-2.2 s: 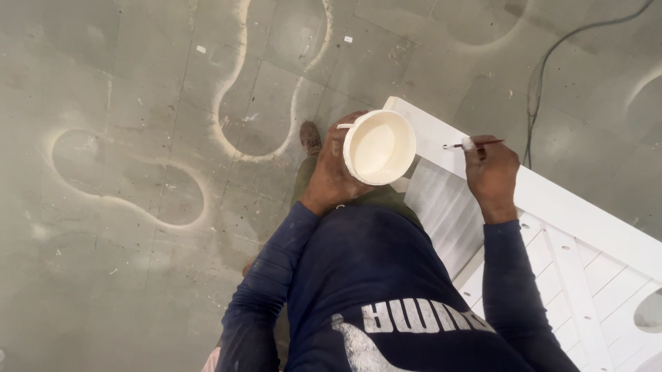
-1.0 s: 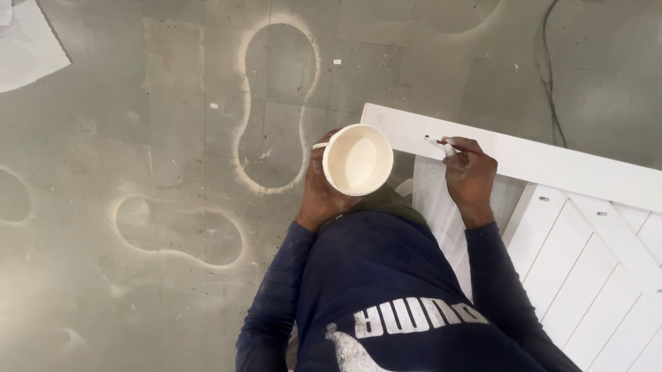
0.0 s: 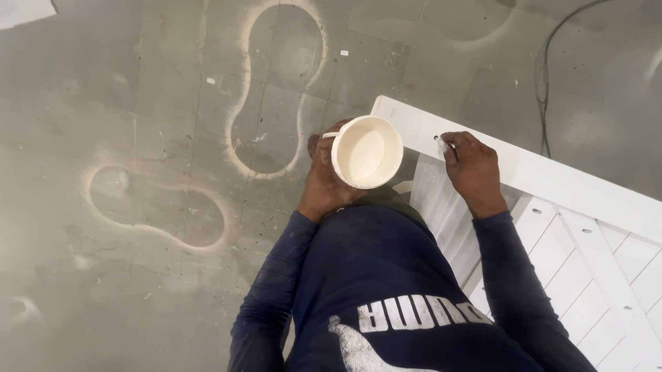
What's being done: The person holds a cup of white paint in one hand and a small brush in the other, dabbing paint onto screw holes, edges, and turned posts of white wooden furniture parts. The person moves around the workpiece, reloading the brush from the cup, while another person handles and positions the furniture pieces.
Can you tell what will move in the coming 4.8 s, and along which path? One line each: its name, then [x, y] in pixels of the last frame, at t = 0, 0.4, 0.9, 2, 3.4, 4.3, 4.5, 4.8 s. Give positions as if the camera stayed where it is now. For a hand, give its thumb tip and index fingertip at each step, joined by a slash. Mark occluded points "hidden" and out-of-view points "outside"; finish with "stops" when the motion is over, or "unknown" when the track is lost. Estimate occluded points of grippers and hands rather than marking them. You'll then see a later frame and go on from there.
white plastic paint cup: [367, 152] [362, 149] [353, 143] [345, 148] [460, 134] [457, 132] [450, 132] [443, 127]
small red-handled paintbrush: [451, 147] [446, 148] [449, 143] [475, 161] [521, 173] [531, 175] [528, 177] [516, 181]
left hand: [376, 182]/[345, 133] [374, 177]/[339, 133] [362, 175]/[329, 123] [347, 182]/[330, 127] [444, 168]/[457, 107] [442, 165]/[454, 106] [438, 167]/[444, 108] [434, 162]/[434, 101]
right hand: [445, 144]/[445, 137] [440, 148]/[434, 141] [441, 144]/[440, 137] [470, 158]/[477, 158] [512, 164]/[521, 168] [520, 169]/[527, 171] [544, 177]/[538, 176] [525, 182]/[521, 181]

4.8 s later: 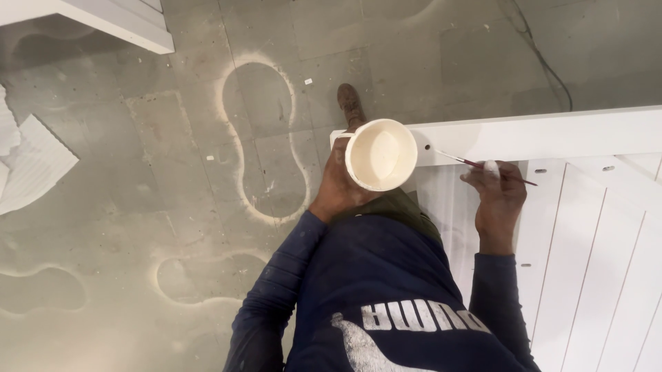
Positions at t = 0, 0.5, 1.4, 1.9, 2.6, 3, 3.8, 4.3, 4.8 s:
white plastic paint cup: [381, 155] [370, 161] [345, 157] [308, 153] [258, 153] [244, 155] [247, 159] [249, 165] [249, 173]
small red-handled paintbrush: [483, 166] [463, 162] [455, 157] [451, 157] [446, 156] [446, 154] [442, 158] [438, 153] [435, 149]
round metal lid: hidden hidden hidden hidden [308, 157] [292, 153] [299, 166] [295, 166] [290, 171]
left hand: [389, 189]/[360, 138] [381, 192]/[350, 143] [363, 186]/[324, 142] [337, 178]/[291, 144] [298, 170]/[243, 145] [287, 168]/[231, 148] [288, 173]/[227, 157] [288, 179]/[222, 166] [287, 186]/[224, 175]
right hand: [492, 165]/[489, 164] [456, 158]/[464, 158] [444, 152]/[451, 153] [440, 152]/[447, 153] [437, 154]/[445, 153] [438, 153]/[446, 151] [435, 157]/[439, 150] [430, 151]/[435, 146] [423, 146]/[435, 148]

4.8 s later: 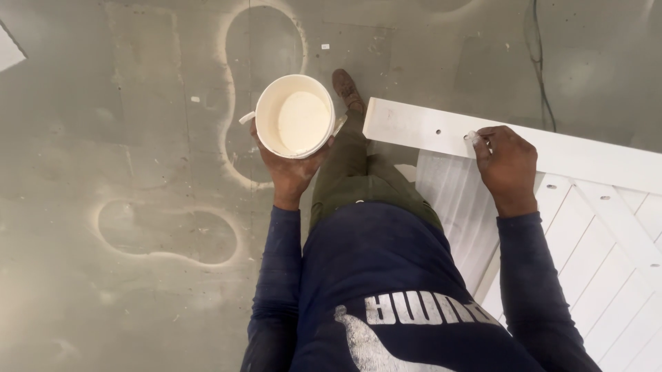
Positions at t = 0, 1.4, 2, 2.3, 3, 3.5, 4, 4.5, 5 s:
white plastic paint cup: [295, 116] [304, 87] [312, 84] [315, 81] [322, 78] [325, 77] [325, 75] [311, 39] outside
small red-handled paintbrush: [484, 142] [485, 140] [484, 141] [490, 140] [492, 143] [498, 144] [494, 140] [499, 89] [366, 32]
left hand: [331, 141]/[266, 110] [331, 121]/[279, 75] [338, 117]/[286, 70] [341, 114]/[291, 67] [349, 111]/[296, 62] [349, 112]/[297, 63] [351, 111]/[301, 62] [336, 80]/[287, 15] [299, 51]/outside
right hand: [473, 135]/[484, 140] [479, 135]/[485, 136] [478, 137]/[482, 136] [484, 138]/[487, 139] [488, 139]/[489, 142] [490, 140]/[492, 143] [489, 138]/[492, 140] [463, 112]/[484, 93] [269, 39]/[343, 18]

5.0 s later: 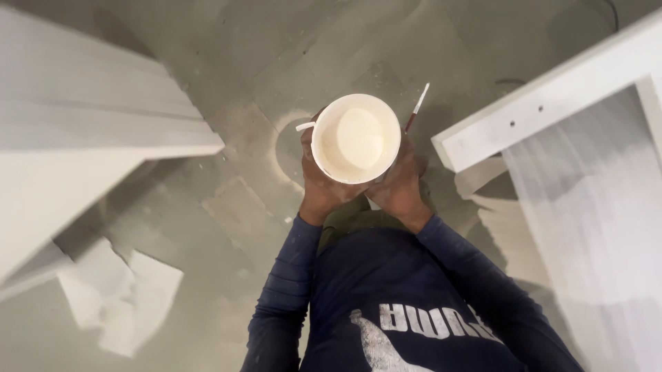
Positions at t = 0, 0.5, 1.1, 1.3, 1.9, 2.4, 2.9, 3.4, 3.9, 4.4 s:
white plastic paint cup: [356, 138] [389, 191] [412, 299] [412, 313] [353, 244] [310, 182] [312, 157] [327, 122] [361, 94] [367, 120]
small red-handled paintbrush: [410, 122] [475, 216] [460, 333] [451, 336] [412, 287] [369, 207] [367, 179] [408, 173] [428, 213] [333, 250]
round metal lid: hidden [419, 224] [421, 316] [418, 326] hidden hidden hidden hidden hidden hidden
left hand: [380, 172]/[331, 122] [399, 233]/[375, 168] [409, 339]/[421, 289] [404, 353]/[422, 301] [336, 290]/[360, 226] [214, 197]/[314, 134] [255, 114]/[319, 121] [293, 107]/[332, 98] [338, 69]/[369, 66] [355, 94]/[380, 97]
right hand: [350, 176]/[388, 128] [382, 234]/[452, 215] [374, 304]/[456, 337] [378, 313]/[448, 340] [318, 262]/[400, 283] [268, 181]/[346, 168] [275, 163]/[335, 151] [322, 176]/[391, 162] [428, 220]/[443, 205] [336, 261]/[338, 247]

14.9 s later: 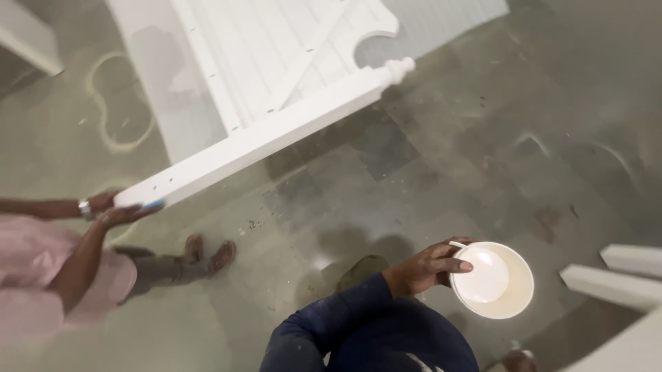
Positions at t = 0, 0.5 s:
white plastic paint cup: [491, 280] [466, 188]
left hand: [468, 265]/[480, 243] [443, 183]/[449, 164]

